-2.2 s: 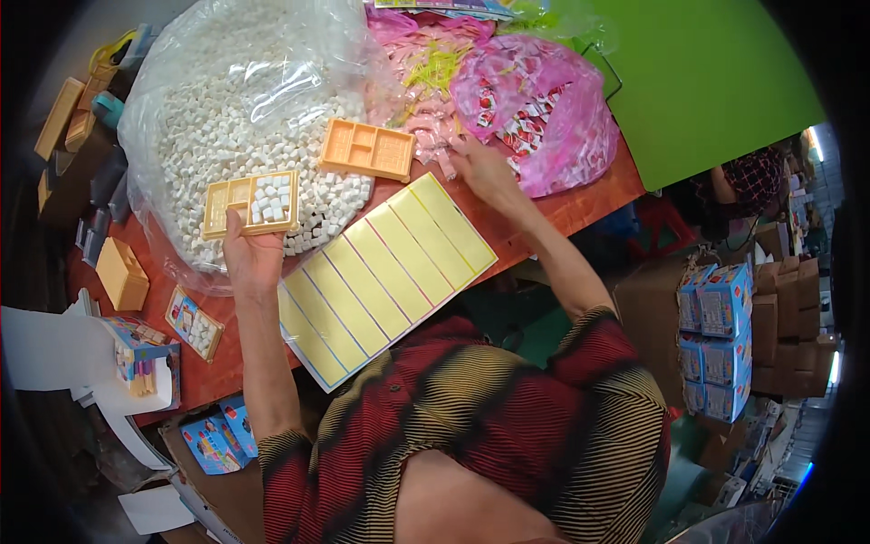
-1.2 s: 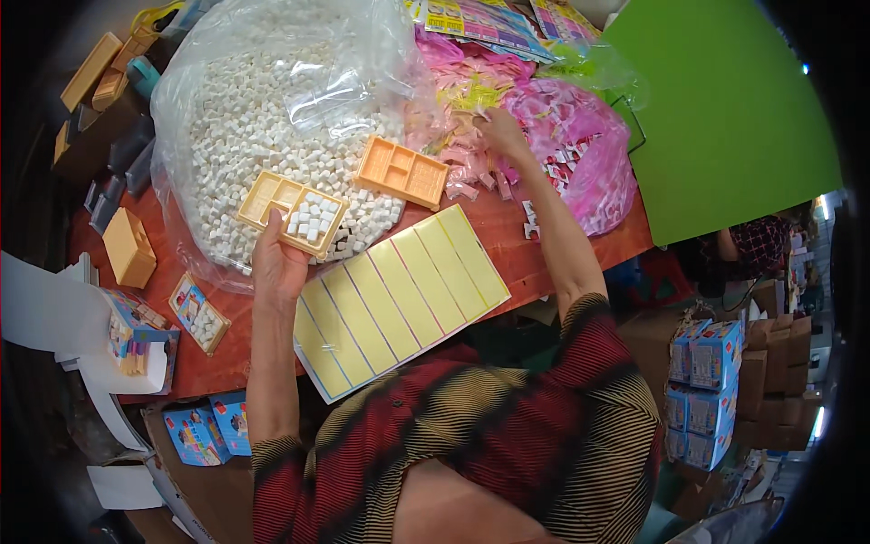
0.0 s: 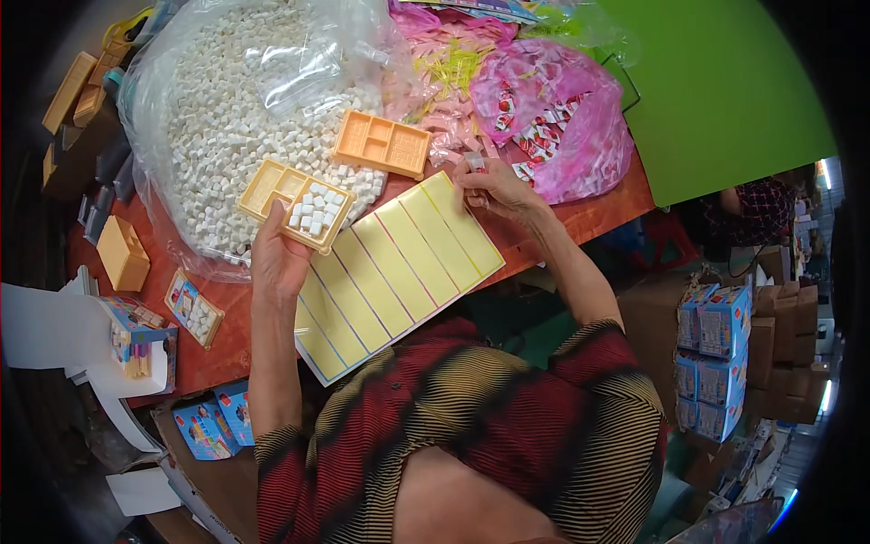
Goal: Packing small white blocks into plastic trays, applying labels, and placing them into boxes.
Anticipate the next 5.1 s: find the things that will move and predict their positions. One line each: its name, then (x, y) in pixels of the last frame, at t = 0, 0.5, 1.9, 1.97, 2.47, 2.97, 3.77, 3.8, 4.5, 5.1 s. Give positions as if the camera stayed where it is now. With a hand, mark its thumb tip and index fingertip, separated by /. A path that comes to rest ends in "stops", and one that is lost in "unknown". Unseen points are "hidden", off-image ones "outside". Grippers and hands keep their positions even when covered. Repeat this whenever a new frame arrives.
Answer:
orange compartment tray with white blocks: (296, 205) (306, 205) (433, 196) (443, 182) (422, 183) (402, 215) (402, 218) (401, 219) (280, 249) (276, 259)
red and white sachet: (476, 162) (477, 153) (424, 140) (421, 139) (425, 149) (429, 160) (393, 150) (396, 153) (251, 215) (243, 233)
left hand: (275, 204)/(294, 190) (292, 202)/(306, 191) (425, 184)/(435, 176) (435, 169)/(445, 161) (413, 168)/(422, 159) (399, 204)/(404, 188) (400, 209)/(404, 189) (399, 210)/(403, 190) (263, 245)/(269, 224) (254, 257)/(260, 237)
right hand: (462, 176)/(464, 184) (457, 167)/(454, 163) (445, 200)/(431, 196) (456, 173)/(443, 172) (479, 123)/(483, 126) (428, 170)/(427, 160) (400, 167)/(384, 144) (399, 171)/(382, 148) (418, 264)/(395, 264) (389, 303)/(369, 268)

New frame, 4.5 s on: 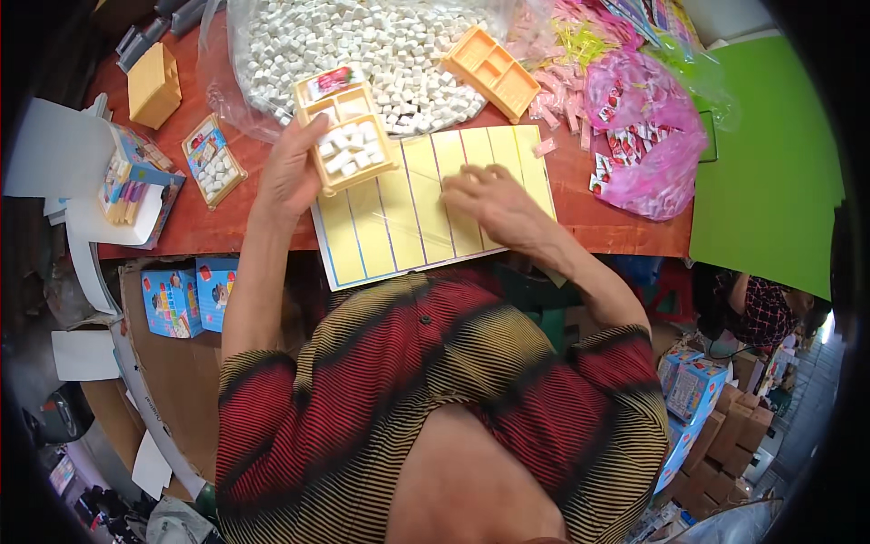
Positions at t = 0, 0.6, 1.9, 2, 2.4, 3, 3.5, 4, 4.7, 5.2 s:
orange compartment tray with white blocks: (345, 129) (330, 140) (386, 159) (389, 161) (325, 185) (314, 202) (268, 178) (324, 142) (354, 107) (369, 102)
yellow striped backing sheet: (432, 204) (432, 204) (432, 204) (432, 204) (432, 204) (447, 194) (586, 189) (672, 265) hidden hidden
red and white sachet: (330, 82) (307, 99) (376, 112) (379, 116) (311, 145) (295, 164) (248, 135) (312, 94) (347, 60) (360, 64)
clear plastic lid: (412, 207) (400, 221) (389, 154) (392, 156) (328, 183) (312, 198) (266, 173) (303, 137) (324, 106) (362, 103)
left hand: (332, 117)/(342, 99) (312, 127)/(323, 110) (360, 138)/(381, 121) (373, 144)/(385, 128) (315, 171)/(324, 154) (291, 190)/(305, 171) (245, 167)/(261, 147) (295, 124)/(311, 110) (333, 89)/(345, 80) (362, 92)/(369, 78)
right hand: (478, 204)/(456, 194) (428, 231)/(426, 187) (396, 156)/(418, 116) (399, 161)/(414, 121) (473, 175)/(478, 139) (499, 149)/(497, 138) (661, 174)/(666, 169) (727, 302)/(729, 297) (633, 285)/(636, 284) (553, 171)/(565, 172)

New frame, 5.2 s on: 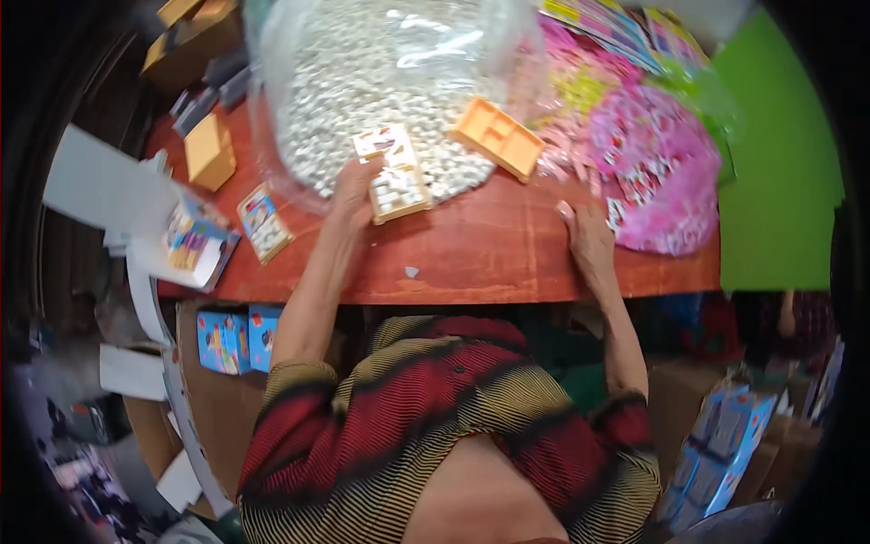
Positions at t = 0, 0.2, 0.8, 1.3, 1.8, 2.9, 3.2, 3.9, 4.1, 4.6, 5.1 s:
orange compartment tray with white blocks: (391, 173) (389, 176) (371, 176) (383, 181) (381, 189) (376, 176) stops
red and white sachet: (381, 140) (377, 143) (361, 149) (374, 157) (372, 169) (365, 156) stops
clear plastic lid: (391, 173) (390, 176) (371, 177) (384, 183) (382, 191) (374, 180) stops
multicolored label sheet: hidden hidden (592, 3) (592, 3) (592, 3) (592, 1) outside (621, 42) (612, 80) (595, 115) (648, 123)
left hand: (386, 164)/(392, 151) (386, 166)/(390, 154) (361, 178)/(344, 168) (369, 188)/(336, 179) (374, 194)/(340, 178) (354, 195)/(333, 173) unknown
right hand: (567, 218)/(579, 218) (572, 208)/(587, 219) (599, 71)/(600, 65) (585, 35)/(586, 35) (584, 24)/(580, 14) (554, 25)/(551, 18) (553, 24)/(554, 28) (556, 143)/(555, 133) (556, 171)/(556, 155) (636, 145)/(651, 137) (673, 175)/(670, 150)

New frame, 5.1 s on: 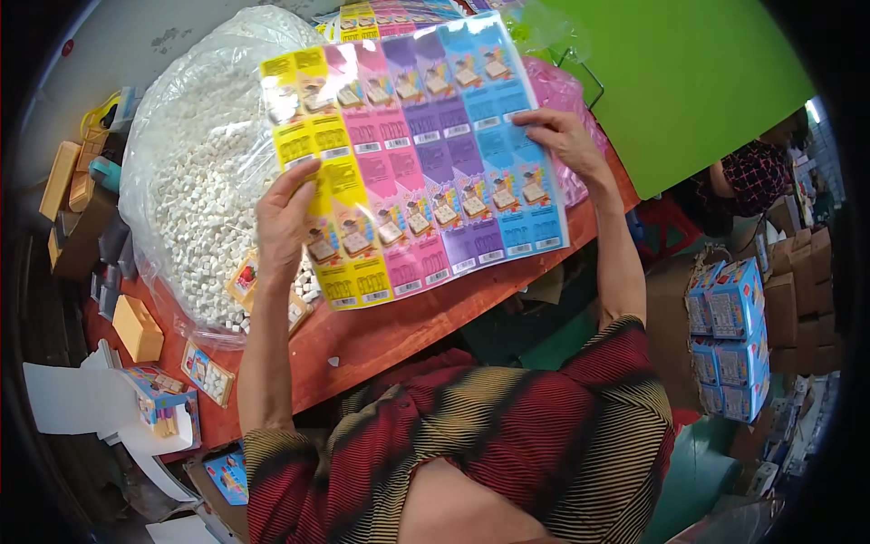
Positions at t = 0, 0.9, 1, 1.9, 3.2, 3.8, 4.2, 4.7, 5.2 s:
multicolored label sheet: (412, 156) (392, 306) (389, 342) (372, 358) (372, 357) (368, 351) stops
blue label sticker: hidden hidden hidden (433, 337) (430, 319) (410, 323) (397, 324) stops
left hand: (313, 188)/(320, 166) (263, 364)/(242, 318) (259, 377)/(241, 336) (305, 370)/(296, 356) (355, 320)/(349, 312) (291, 367)/(280, 360) (268, 312)/(247, 304) (274, 292)/(279, 283) (260, 295)/(261, 283)
right hand: (533, 135)/(519, 112) (553, 244)/(531, 200) (550, 255)/(528, 218) (438, 255)/(451, 251) (431, 248)/(447, 250) (419, 241)/(427, 232) (305, 282)/(306, 254) (308, 279)/(303, 256) (387, 338)/(369, 318)

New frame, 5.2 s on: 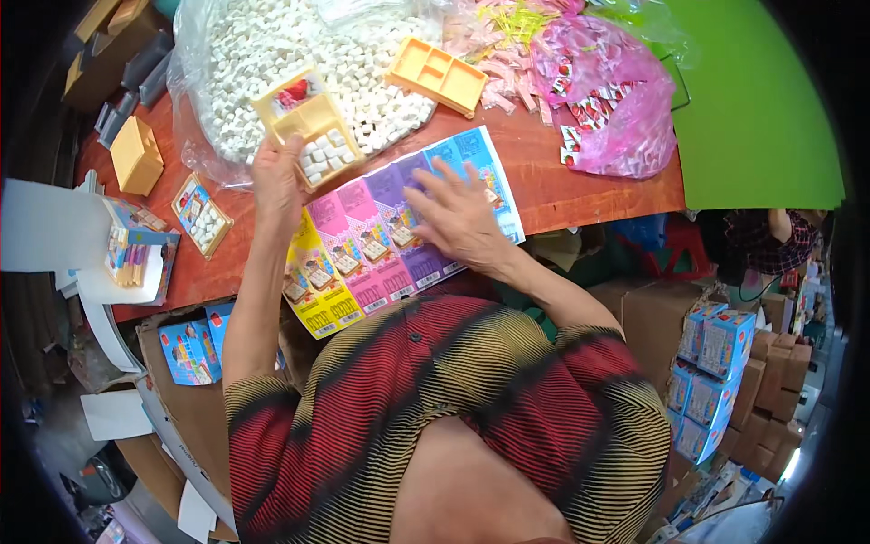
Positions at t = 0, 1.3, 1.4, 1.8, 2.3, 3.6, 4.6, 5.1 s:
orange compartment tray with white blocks: (307, 129) (373, 162) (369, 163) (370, 161) (387, 149) (401, 156) (392, 162) (311, 173)
red and white sachet: (292, 94) (342, 138) (337, 141) (340, 139) (370, 130) (376, 126) (379, 131) (294, 146)
clear plastic lid: (307, 129) (373, 162) (369, 163) (370, 161) (387, 149) (401, 156) (392, 162) (311, 173)
blue label sticker: (491, 188) (491, 188) (463, 202) (470, 222) (408, 165) (384, 172) (382, 167) (309, 177)
left hand: (303, 136)/(308, 125) (365, 164)/(363, 148) (361, 163)/(358, 148) (368, 161)/(365, 147) (397, 166)/(395, 147) (412, 169)/(398, 143) (389, 164)/(395, 158) (309, 180)/(313, 169)
right hand: (425, 228)/(417, 198) (463, 154)/(465, 144) (465, 169)/(466, 158) (525, 234)/(521, 226) (488, 104)/(493, 98) (438, 138)/(434, 129) (415, 169)/(403, 155) (375, 173)/(371, 145)

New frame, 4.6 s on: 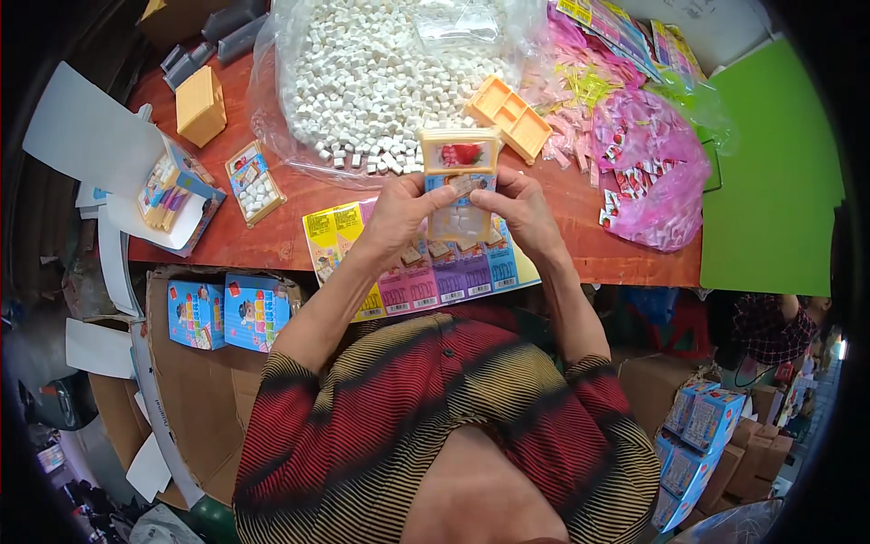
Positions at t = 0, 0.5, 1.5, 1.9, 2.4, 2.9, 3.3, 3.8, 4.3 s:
orange compartment tray with white blocks: (459, 185) (379, 175) (241, 145) stops
red and white sachet: (459, 154) (373, 146) hidden hidden hidden hidden hidden hidden hidden
clear plastic lid: (459, 185) (379, 175) (241, 145) stops
blue label sticker: (459, 186) (382, 179) (230, 144) stops
orange compartment tray: (508, 118) (508, 118) (513, 110) (426, 112) (320, 150) (348, 126) (373, 103) (384, 93) (381, 84)
left hand: (456, 186)/(460, 183) (376, 181)/(381, 171) (434, 158)/(431, 148) (411, 116)/(417, 111) (308, 142)/(298, 130) (341, 115)/(331, 103) (370, 94)/(361, 85) (376, 85)/(381, 77) (379, 81)/(384, 73)
right hand: (478, 197)/(468, 182) (437, 191)/(439, 164) (533, 147)/(535, 150) (452, 160)/(456, 156) (414, 152)/(412, 139) (426, 98)/(411, 82) (409, 89)/(404, 80) (411, 60)/(405, 50) (409, 100)/(417, 62)

